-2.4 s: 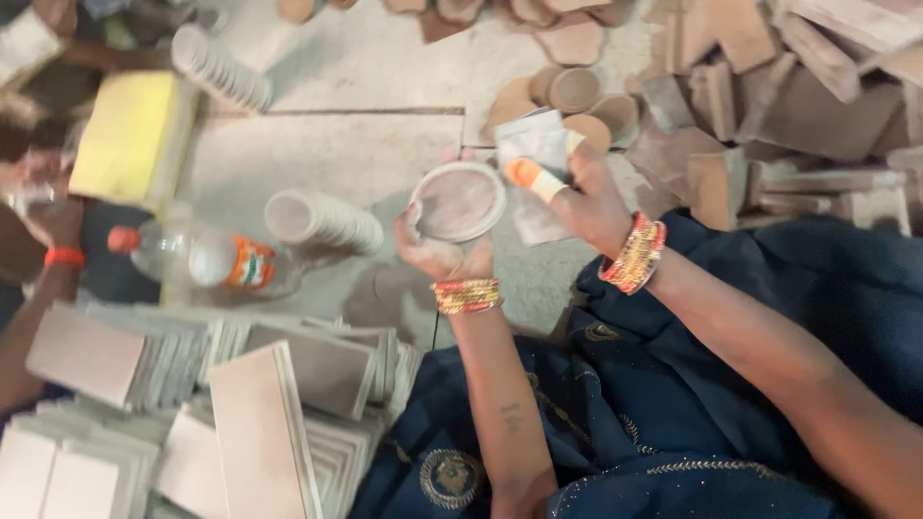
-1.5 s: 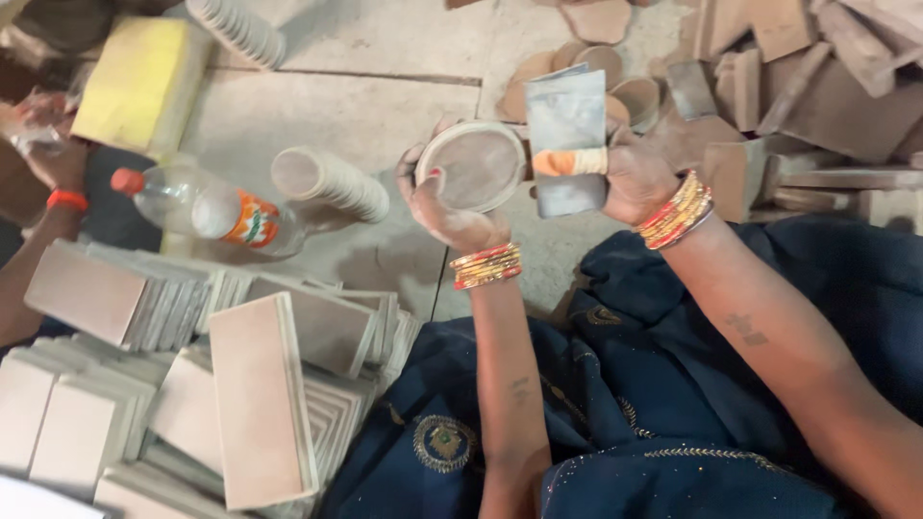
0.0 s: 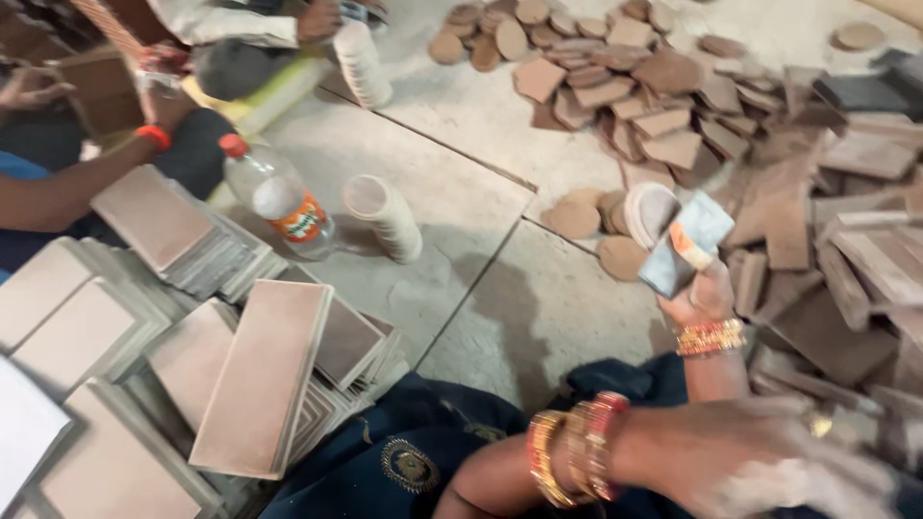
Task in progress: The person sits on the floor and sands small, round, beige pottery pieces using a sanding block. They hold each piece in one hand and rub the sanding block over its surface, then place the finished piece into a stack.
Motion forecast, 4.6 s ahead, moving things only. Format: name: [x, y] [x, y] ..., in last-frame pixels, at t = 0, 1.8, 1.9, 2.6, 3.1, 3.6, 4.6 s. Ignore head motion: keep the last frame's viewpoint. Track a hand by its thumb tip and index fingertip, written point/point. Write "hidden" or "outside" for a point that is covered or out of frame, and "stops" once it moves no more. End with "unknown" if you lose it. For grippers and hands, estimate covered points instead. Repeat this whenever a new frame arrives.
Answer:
left hand: [806, 507]/[867, 513] outside outside [674, 515]/[643, 498] [643, 442]/[628, 467] [638, 504]/[649, 515] outside
right hand: [682, 237]/[687, 223] [706, 250]/[693, 234] [684, 240]/[685, 225] [688, 248]/[687, 234] [680, 245]/[682, 230] [684, 245]/[688, 229] [690, 230]/[693, 218]

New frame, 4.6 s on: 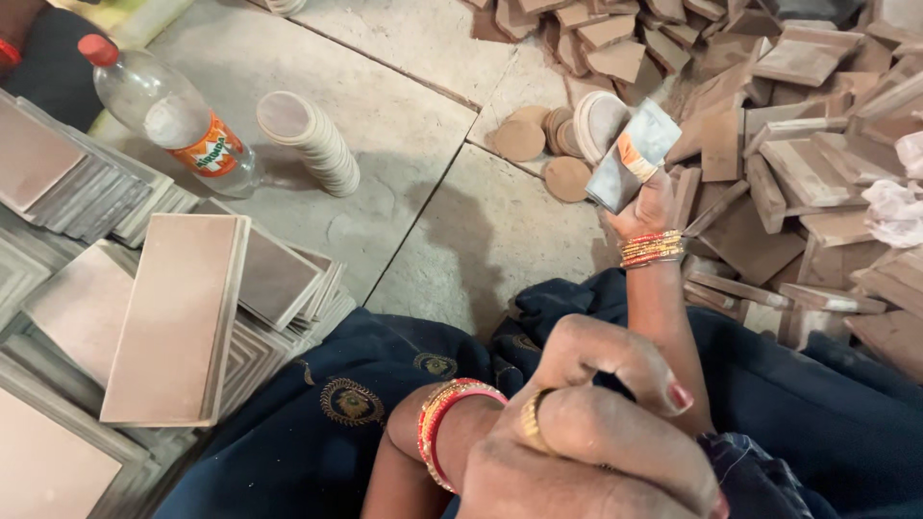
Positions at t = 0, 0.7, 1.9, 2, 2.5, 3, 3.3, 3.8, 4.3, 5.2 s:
round beige pottery discs: [600, 125] [604, 124] [475, 146] [465, 146] [486, 159] [476, 141] [497, 168] [472, 151] [469, 152] [507, 169]
gray sanding block: [633, 156] [637, 153] [580, 172] [601, 159] [553, 158] [498, 184] [524, 144] [507, 186] [496, 198] [535, 168]
left hand: outside [638, 496]/[646, 496] [405, 136]/[473, 87] [392, 130]/[465, 87] [434, 131]/[481, 108] [434, 121]/[478, 91] [450, 133]/[490, 103] [430, 124]/[469, 93] [423, 125]/[464, 95] [481, 149]/[519, 130]
right hand: [631, 149]/[635, 136] [643, 151]/[637, 140] [578, 162]/[568, 143] [591, 152]/[579, 138] [555, 182]/[565, 135] [518, 233]/[499, 169] [532, 206]/[516, 146] [517, 245]/[502, 180] [511, 254]/[488, 190] [541, 235]/[530, 164]

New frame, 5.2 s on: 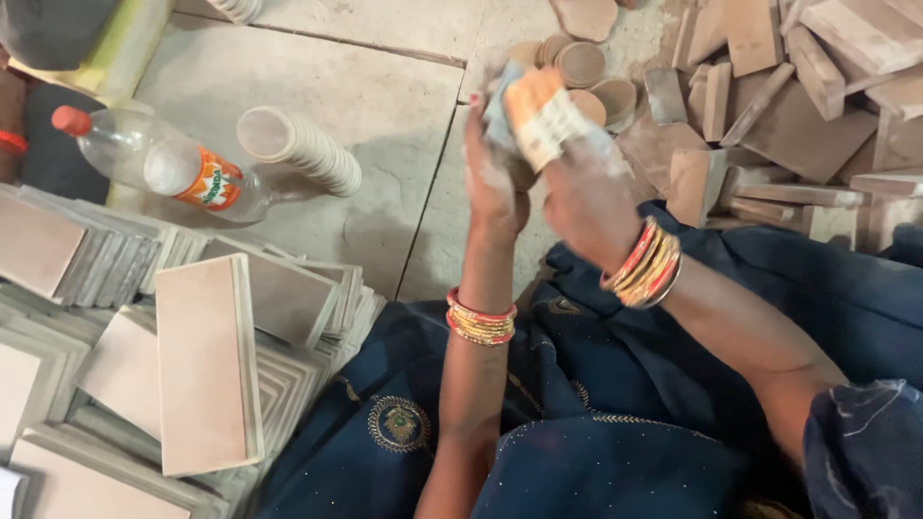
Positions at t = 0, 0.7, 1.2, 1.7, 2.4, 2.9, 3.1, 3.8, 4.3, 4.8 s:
round beige pottery discs: [505, 123] [517, 125] [514, 128] [520, 172] [498, 157] [466, 120] [470, 119] [512, 150] [448, 97] [478, 104]
gray sanding block: [531, 115] [621, 69] [589, 83] [535, 154] [545, 133] [575, 112] [566, 115] [534, 112] [586, 103] [575, 112]
left hand: [470, 109]/[508, 75] [527, 132]/[507, 80] [529, 140]/[517, 101] [523, 182]/[524, 146] [503, 172]/[511, 137] [474, 126]/[454, 85] [479, 126]/[460, 85] [524, 159]/[518, 118] [449, 97]/[426, 74] [386, 115]/[437, 45]
right hand: [555, 186]/[524, 113] [605, 73]/[606, 51] [587, 104]/[589, 79] [598, 149]/[568, 132] [588, 134]/[566, 124] [565, 114]/[562, 94] [555, 112]/[559, 95] [580, 109]/[584, 70] [567, 99]/[575, 87] [563, 103]/[559, 77]

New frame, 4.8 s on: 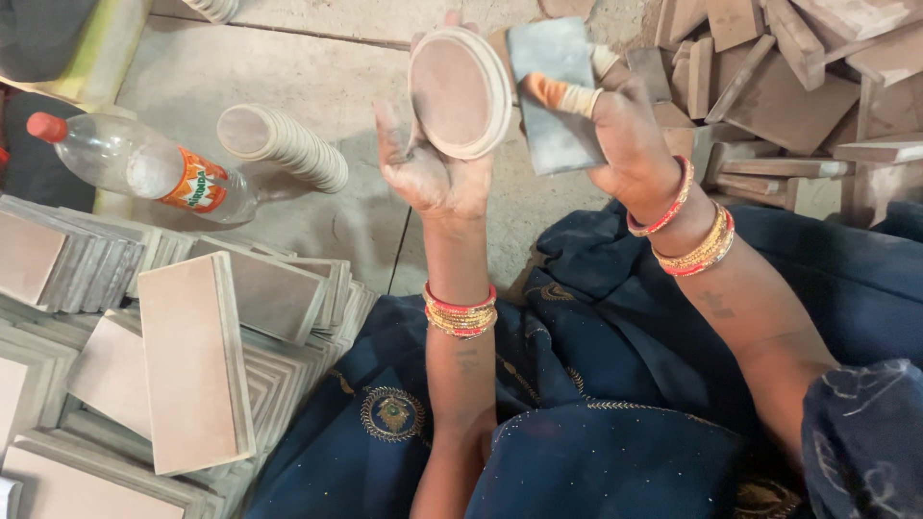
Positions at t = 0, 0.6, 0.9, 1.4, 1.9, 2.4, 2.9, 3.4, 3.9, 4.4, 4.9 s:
round beige pottery discs: [460, 92] [460, 103] [428, 107] [452, 97] [519, 107] [490, 86] [523, 89] [499, 93] [533, 103] [496, 110] [491, 111]
gray sanding block: [557, 95] [509, 120] [466, 149] [484, 108] [535, 56] [555, 108] [578, 103] [546, 128] [581, 88] [574, 90] [556, 100]
left hand: [367, 107]/[415, 34] [404, 95]/[422, 41] [391, 99]/[414, 64] [414, 86]/[443, 38] [470, 67]/[495, 21] [457, 68]/[473, 25] [508, 63]/[501, 24] [497, 76]/[485, 34] [525, 89]/[517, 44] [451, 85]/[483, 50] [444, 87]/[471, 47]
right hand: [544, 86]/[539, 60] [535, 152]/[505, 105] [496, 203]/[461, 157] [483, 151]/[462, 98] [565, 135]/[551, 97] [562, 117]/[557, 80] [581, 112]/[587, 76] [559, 153]/[580, 138] [585, 116]/[596, 83] [559, 86]/[572, 58] [542, 97]/[553, 69]

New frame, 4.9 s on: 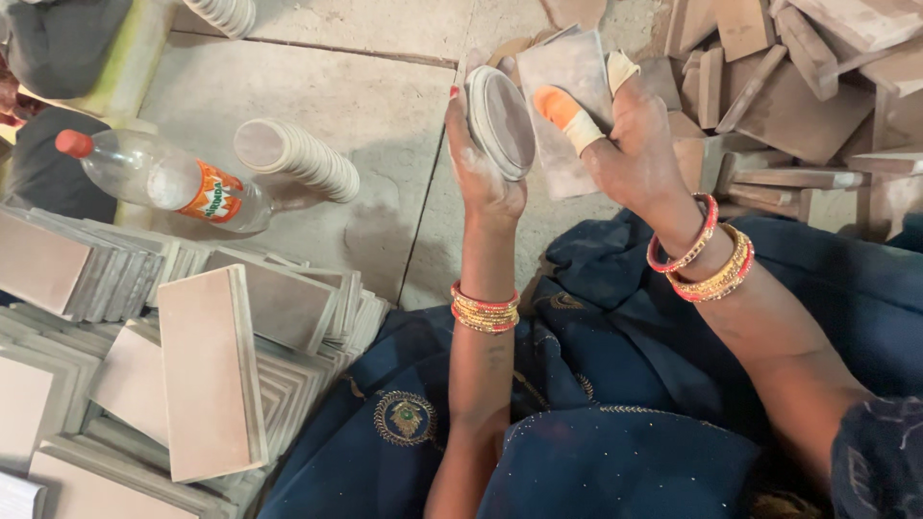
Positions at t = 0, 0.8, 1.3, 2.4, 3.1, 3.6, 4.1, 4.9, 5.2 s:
round beige pottery discs: [500, 123] [508, 124] [503, 119] [490, 113] [494, 113] [500, 110] [511, 109] [539, 116] [512, 108]
gray sanding block: [565, 112] [565, 126] [562, 124] [557, 117] [576, 107] [559, 129] [567, 125] [591, 101] [564, 127]
left hand: [453, 100]/[480, 60] [466, 96]/[494, 64] [461, 94]/[491, 60] [441, 94]/[476, 51] [445, 94]/[469, 48] [485, 96]/[482, 53] [508, 100]/[492, 55] [537, 119]/[524, 73] [515, 108]/[502, 66]
right hand: [551, 109]/[562, 81] [545, 113]/[547, 82] [540, 114]/[544, 89] [538, 107]/[542, 80] [553, 104]/[549, 71] [537, 123]/[542, 95] [546, 116]/[556, 84] [577, 110]/[581, 69] [555, 125]/[564, 80]

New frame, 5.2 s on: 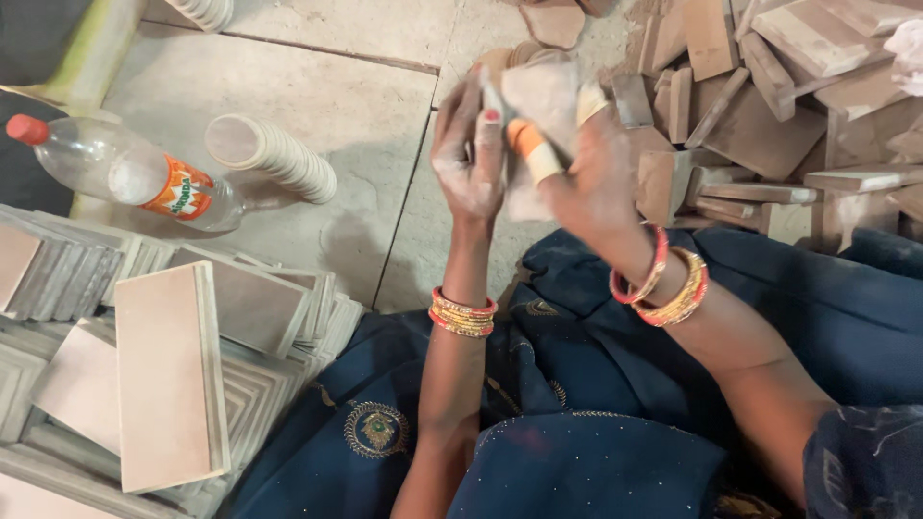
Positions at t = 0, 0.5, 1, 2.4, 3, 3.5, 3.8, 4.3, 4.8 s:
round beige pottery discs: [492, 115] [508, 132] [447, 133] [452, 144] [438, 144] [434, 149] [436, 148] [441, 144] [453, 128]
gray sanding block: [542, 136] [594, 84] [486, 148] [488, 149] [504, 131] [517, 116] [483, 164] [486, 172] [539, 104]
left hand: [495, 115]/[483, 73] [461, 116]/[494, 76] [398, 125]/[431, 88] [406, 129]/[445, 92] [380, 134]/[408, 93] [379, 153]/[411, 104] [384, 140]/[424, 111] [413, 135]/[427, 108] [424, 122]/[418, 85]
right hand: [534, 133]/[543, 90] [568, 69]/[583, 44] [514, 179]/[485, 134] [509, 208]/[479, 163] [515, 205]/[490, 150] [538, 165]/[535, 143] [504, 207]/[483, 167] [506, 210]/[472, 164] [531, 138]/[528, 69]

